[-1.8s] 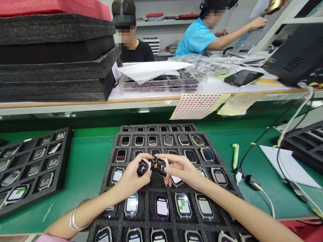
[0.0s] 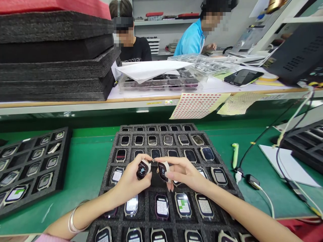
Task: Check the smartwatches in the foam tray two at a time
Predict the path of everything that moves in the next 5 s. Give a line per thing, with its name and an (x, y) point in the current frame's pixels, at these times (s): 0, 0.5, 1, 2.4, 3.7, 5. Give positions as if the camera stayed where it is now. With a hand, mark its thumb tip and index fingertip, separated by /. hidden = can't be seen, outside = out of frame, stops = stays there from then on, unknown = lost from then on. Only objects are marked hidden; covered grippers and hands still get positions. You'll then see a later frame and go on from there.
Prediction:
silver smartwatch: (143, 170) (144, 162) (146, 163) (138, 169) (137, 178) (137, 178)
silver smartwatch: (164, 171) (162, 166) (165, 166) (156, 177) stops
silver smartwatch: (121, 155) (121, 155) (121, 155) (121, 155) (122, 155) (146, 156)
silver smartwatch: (207, 154) (207, 154) (207, 154) hidden (203, 153) (179, 156)
left hand: (149, 173)/(152, 162) (149, 169)/(149, 150) (147, 165)/(152, 153) (142, 165)/(144, 160) (127, 154)/(123, 154) (153, 159)/(153, 144)
right hand: (165, 173)/(155, 159) (165, 165)/(155, 155) (165, 163)/(156, 152) (196, 152)/(200, 155) (199, 152)/(202, 152) (180, 157)/(170, 142)

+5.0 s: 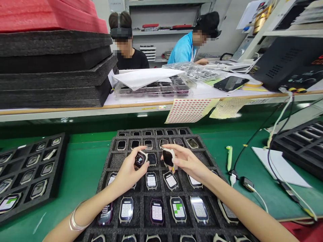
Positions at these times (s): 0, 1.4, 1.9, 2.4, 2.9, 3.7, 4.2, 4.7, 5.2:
silver smartwatch: (140, 159) (140, 162) (140, 162) (139, 161) (144, 158) (146, 162) stops
silver smartwatch: (169, 157) (168, 162) (169, 162) (169, 162) (168, 159) (167, 163) (166, 160) (168, 164) (185, 159)
left hand: (148, 162)/(147, 147) (146, 165)/(149, 150) (146, 165)/(149, 151) (146, 163)/(148, 151) (149, 163)/(147, 150) (147, 169)/(151, 152) (150, 162)/(151, 154) stops
right hand: (172, 159)/(163, 145) (172, 164)/(162, 153) (172, 162)/(162, 152) (173, 163)/(162, 152) (168, 169)/(160, 147) (164, 176)/(159, 155) (168, 169)/(161, 150) (166, 165)/(161, 154) (185, 167)/(178, 148)

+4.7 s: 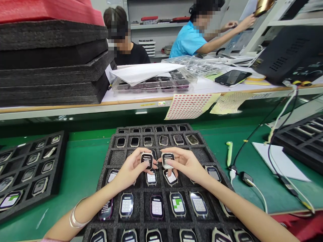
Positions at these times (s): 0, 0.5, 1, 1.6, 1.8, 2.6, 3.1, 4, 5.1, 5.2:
silver smartwatch: (147, 161) (146, 160) (139, 159) (119, 158) (114, 157) stops
silver smartwatch: (168, 160) (185, 155) (203, 153) hidden hidden (205, 155) stops
silver smartwatch: hidden hidden hidden (134, 158) (135, 158) (140, 155) (144, 160) (143, 162) (142, 157) (144, 157)
silver smartwatch: hidden hidden (185, 155) (185, 155) (182, 153) (165, 154) (164, 158) (165, 161) (164, 157) (165, 157)
left hand: (151, 160)/(152, 153) (151, 160)/(150, 152) (145, 169)/(142, 147) (129, 157)/(129, 152) (139, 156)/(137, 156) (149, 159)/(149, 147) (149, 163)/(152, 148) (148, 164)/(152, 151) (151, 164)/(148, 147) (151, 163)/(149, 148)
right hand: (166, 161)/(161, 151) (185, 163)/(178, 144) (202, 158)/(195, 145) (180, 156)/(182, 153) (177, 152)/(180, 153) (169, 151)/(157, 143) (168, 159)/(157, 147) (168, 161)/(157, 151) (169, 156)/(158, 146) (169, 155)/(159, 149)

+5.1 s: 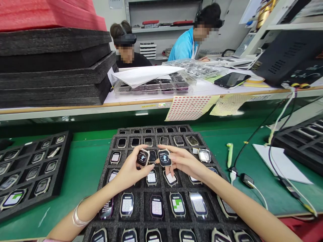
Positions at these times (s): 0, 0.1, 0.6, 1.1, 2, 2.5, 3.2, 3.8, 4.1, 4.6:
silver smartwatch: (165, 157) (165, 157) (166, 158) (164, 159) (165, 162) (165, 163) (166, 163) (166, 164) (165, 162) (166, 161)
left hand: (151, 164)/(149, 147) (152, 163)/(149, 149) (149, 163)/(151, 147) (152, 161)/(150, 149) (149, 166)/(152, 156) (148, 166)/(152, 157) (148, 163)/(150, 155) (146, 161)/(148, 153) (151, 162)/(150, 149) (150, 163)/(154, 152)
right hand: (169, 156)/(158, 146) (168, 156)/(159, 150) (168, 158)/(160, 144) (166, 159)/(158, 145) (167, 163)/(157, 152) (167, 164)/(158, 153) (168, 165)/(158, 154) (169, 165)/(159, 155) (167, 160)/(159, 153) (167, 160)/(158, 148)

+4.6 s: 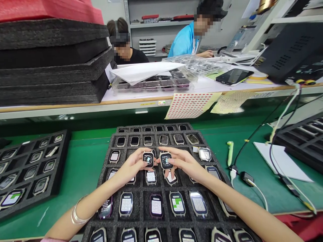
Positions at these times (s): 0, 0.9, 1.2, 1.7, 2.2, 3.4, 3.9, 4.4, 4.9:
silver smartwatch: (148, 159) (146, 157) (146, 158) (139, 154) (132, 156) stops
silver smartwatch: (166, 160) (178, 156) (186, 156) hidden hidden hidden hidden hidden hidden
silver smartwatch: (152, 155) (152, 155) (152, 155) (152, 155) (152, 155) (147, 153) stops
silver smartwatch: hidden (168, 155) (168, 155) (166, 155) (164, 146) (167, 151) (166, 151) (165, 154) (166, 154)
left hand: (150, 162)/(153, 151) (151, 156)/(151, 148) (152, 157)/(151, 150) (145, 161)/(143, 144) (154, 155)/(154, 156) (153, 155)/(155, 144) (153, 159)/(155, 147) (150, 156)/(152, 145) (151, 157)/(153, 146)
right hand: (167, 159)/(158, 147) (178, 164)/(173, 150) (186, 161)/(181, 150) (165, 159)/(164, 152) (163, 148)/(164, 146) (172, 149)/(162, 139) (170, 152)/(161, 141) (169, 154)/(160, 144) (169, 154)/(160, 144)

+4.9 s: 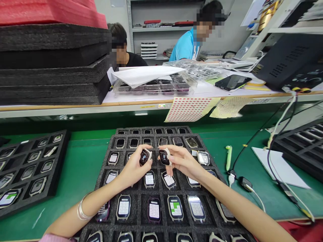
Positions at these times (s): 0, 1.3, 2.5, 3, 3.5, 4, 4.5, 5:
silver smartwatch: (120, 143) (120, 143) (120, 143) (120, 143) (120, 143) (121, 141) (125, 136) (137, 140)
silver smartwatch: (191, 143) (191, 143) (191, 143) (191, 141) (191, 141) (180, 130) (165, 133) (165, 140)
left hand: (150, 160)/(152, 148) (149, 157)/(149, 145) (148, 157)/(147, 146) (150, 151)/(148, 147) (154, 162)/(153, 147) (125, 139)/(123, 140) (129, 133)/(129, 135) (144, 141)/(144, 136)
right hand: (167, 157)/(159, 147) (166, 154)/(158, 145) (166, 163)/(162, 145) (183, 139)/(182, 137) (186, 139)/(190, 141) (183, 125)/(177, 120) (167, 136)/(162, 128) (168, 140)/(159, 132)

